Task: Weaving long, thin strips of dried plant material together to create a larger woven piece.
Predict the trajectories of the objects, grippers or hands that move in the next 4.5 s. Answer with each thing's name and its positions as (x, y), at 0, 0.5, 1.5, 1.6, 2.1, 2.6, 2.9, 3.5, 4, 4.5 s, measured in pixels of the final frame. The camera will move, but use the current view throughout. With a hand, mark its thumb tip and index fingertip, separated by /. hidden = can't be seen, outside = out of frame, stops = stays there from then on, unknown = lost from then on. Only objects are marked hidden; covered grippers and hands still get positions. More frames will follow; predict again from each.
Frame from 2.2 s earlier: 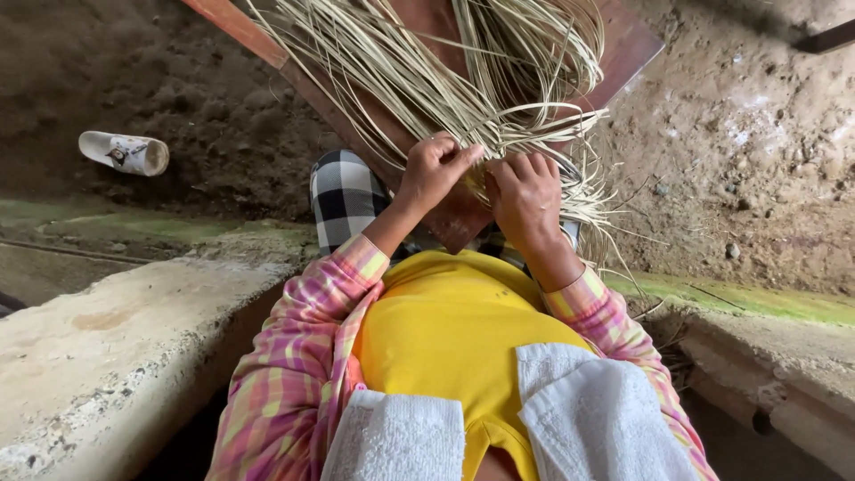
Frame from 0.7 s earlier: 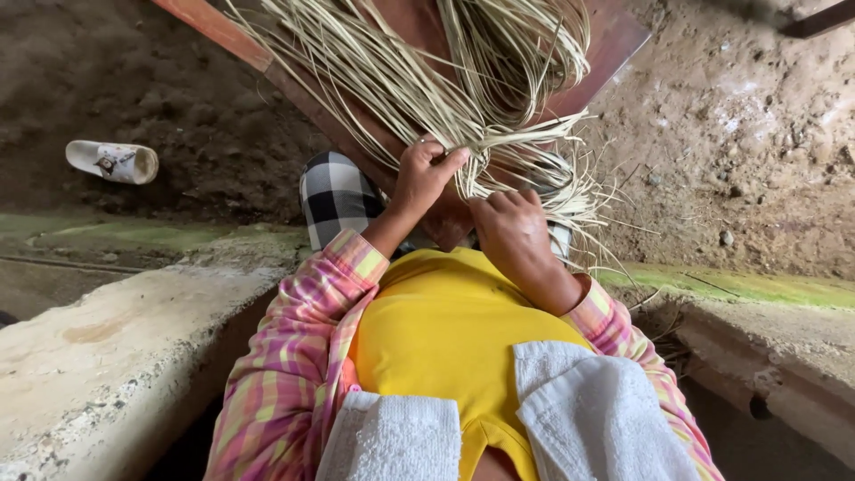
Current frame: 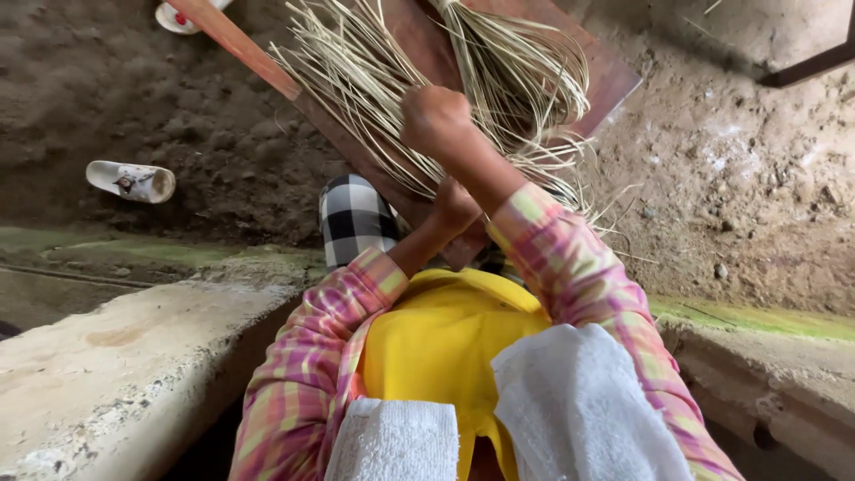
partly woven straw piece with long loose strands: (492, 144) (477, 163) (478, 151) (467, 146) (501, 178) (498, 177) (489, 164) (471, 165) (474, 168) (469, 173)
single long dried straw strip: hidden (278, 80) hidden hidden (337, 214) (292, 281) (292, 199) (315, 191) (333, 177) (342, 163)
left hand: (493, 183)/(481, 185) (499, 190)/(469, 197) (501, 185)/(494, 189) (501, 190)/(494, 183) (516, 194)/(500, 182) (502, 197)/(500, 192) (486, 197)/(483, 199) (480, 190)/(477, 184) (476, 198)/(464, 187) (450, 194)/(451, 191)
right hand: (415, 125)/(419, 128) (389, 66)/(410, 66) (483, 182)/(491, 172) (471, 180)/(469, 173) (340, 239)/(333, 245) (306, 325)/(293, 330) (459, 223)/(446, 220) (496, 194)/(481, 165) (499, 193)/(487, 183) (493, 196)/(487, 191)

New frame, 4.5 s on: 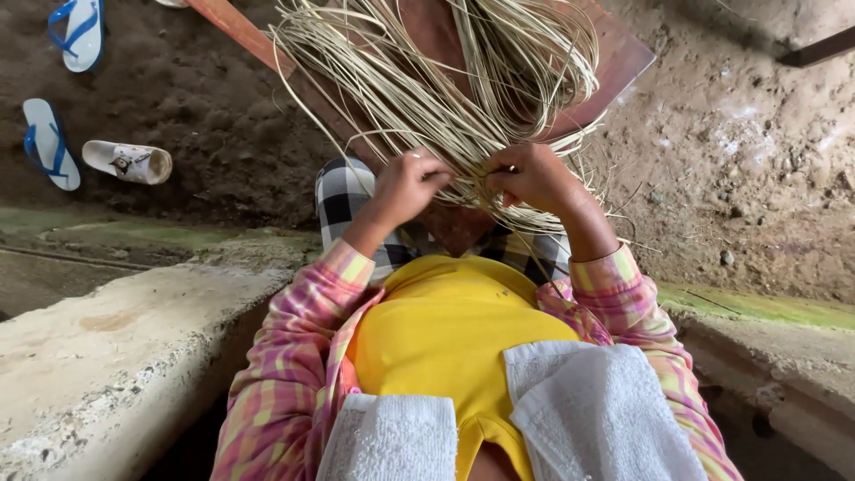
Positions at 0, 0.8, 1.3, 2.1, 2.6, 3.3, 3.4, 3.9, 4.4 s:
partly woven straw piece with long loose strands: (468, 156) (474, 156) (477, 163) (479, 169) (478, 160) (481, 165) (479, 167) (482, 156) (500, 165)
single long dried straw strip: (334, 144) (332, 153) (352, 125) (173, 75) (366, 143) (357, 148) (354, 149) (356, 151) (368, 144)
left hand: (448, 178)/(449, 175) (457, 208)/(469, 173) (322, 30)/(312, 45) (134, 124)/(108, 96) (472, 192)/(474, 183) (456, 194)/(471, 194) (455, 193)/(471, 195) (480, 181)/(479, 197) (490, 191)/(489, 192)
right hand: (492, 181)/(486, 175) (497, 183)/(487, 175) (503, 183)/(495, 184) (500, 185)/(492, 182) (497, 186)/(495, 181) (501, 190)/(496, 186) (500, 190)/(495, 186) (502, 186)/(494, 175) (520, 186)/(522, 174)

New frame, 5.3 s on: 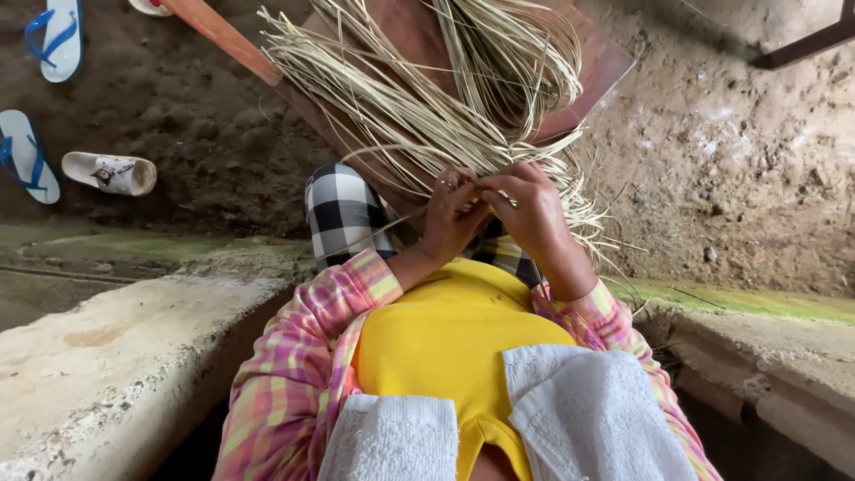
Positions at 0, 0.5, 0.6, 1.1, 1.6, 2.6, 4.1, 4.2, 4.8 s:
partly woven straw piece with long loose strands: (481, 156) (492, 161) (497, 163) (503, 164) (503, 170) (510, 173) stops
single long dried straw strip: (377, 232) (377, 230) (381, 228) (381, 231) (379, 233) (378, 222) stops
right hand: (483, 192)/(484, 181) (500, 207)/(506, 202) (501, 211)/(505, 209) (535, 186)/(530, 187) (503, 202)/(507, 201) (510, 219)/(508, 211) (522, 229)/(527, 214) (528, 214)/(535, 201) (515, 210)/(525, 204)

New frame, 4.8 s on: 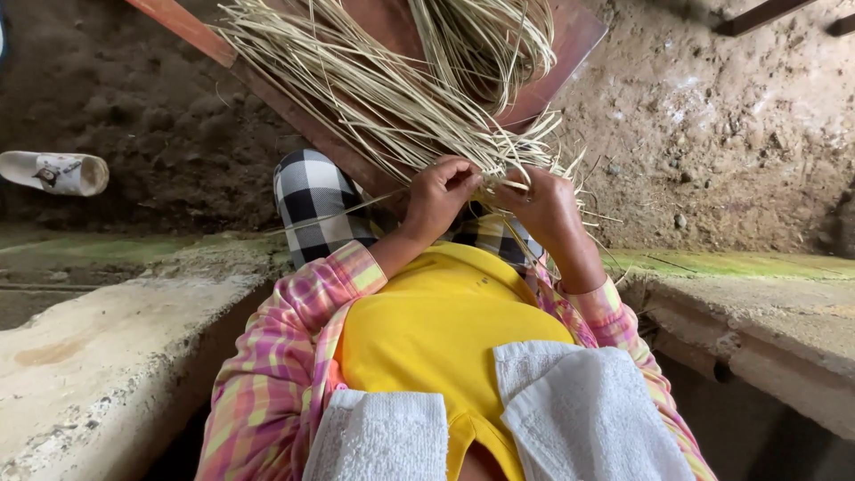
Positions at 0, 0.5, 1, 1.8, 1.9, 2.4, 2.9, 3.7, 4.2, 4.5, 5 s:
partly woven straw piece with long loose strands: (485, 152) (482, 154) (460, 141) (486, 157) (489, 156) (490, 153) (478, 150) (486, 161) (487, 162) (485, 160) (478, 157)
right hand: (492, 193)/(501, 187) (488, 209)/(491, 194) (471, 162)/(462, 149) (504, 207)/(512, 188) (507, 195)/(511, 179) (493, 188)/(491, 202) (496, 184)/(498, 159) (496, 215)/(505, 207) (508, 198)/(518, 199) (492, 214)/(500, 205) (485, 189)/(490, 167)

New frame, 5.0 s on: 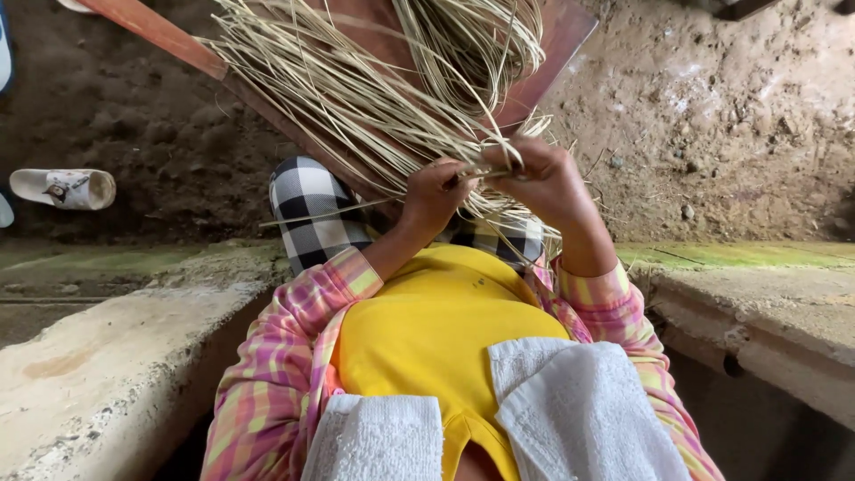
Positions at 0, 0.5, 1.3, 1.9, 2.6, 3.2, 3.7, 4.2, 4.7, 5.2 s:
right hand: (477, 187)/(481, 165) (481, 208)/(503, 207) (485, 199)/(491, 208) (491, 181)/(500, 151) (471, 195)/(476, 170) (497, 203)/(505, 190) (478, 213)/(483, 202) (486, 184)/(489, 169) (506, 204)/(499, 190) (468, 209)/(486, 185)

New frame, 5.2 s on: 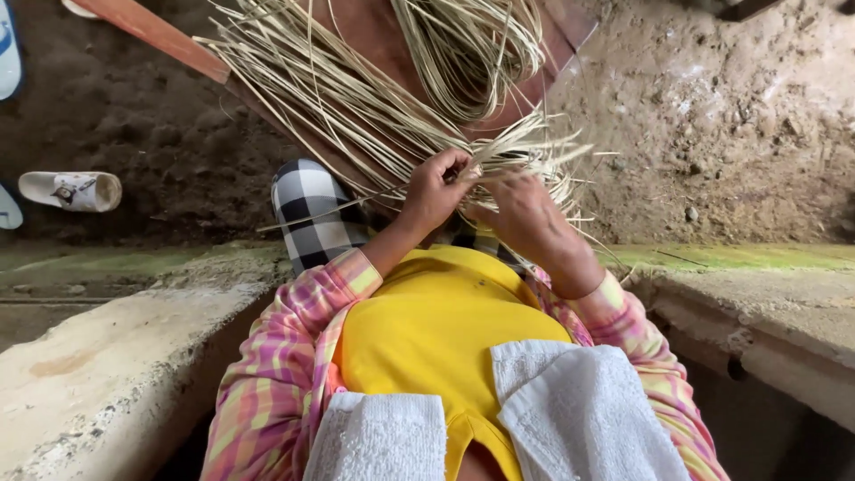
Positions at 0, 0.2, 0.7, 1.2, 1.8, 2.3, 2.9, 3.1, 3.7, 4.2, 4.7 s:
partly woven straw piece with long loose strands: (481, 158) (478, 160) (459, 165) (467, 170) (440, 172) (432, 178) (431, 174) (429, 168) (450, 145) (448, 143) (438, 151)
single long dried straw strip: (337, 210) (332, 210) (329, 198) (325, 187) hidden hidden hidden hidden hidden hidden hidden
left hand: (477, 171)/(473, 168) (479, 172)/(473, 167) (375, 19)/(380, 24) (285, 8)/outside (380, 52)/(378, 62) outside (373, 120)/(352, 143) (420, 180)/(402, 157) (451, 165)/(446, 161) (477, 176)/(470, 177) (456, 175)/(456, 170)
right hand: (467, 211)/(484, 188) (457, 213)/(476, 189) (490, 222)/(494, 231) (465, 239)/(493, 198) (476, 211)/(468, 185) (474, 217)/(457, 195) (467, 206)/(457, 179) (465, 200)/(454, 172) (594, 235)/(603, 203) (464, 164)/(463, 154) (461, 169)/(451, 149)

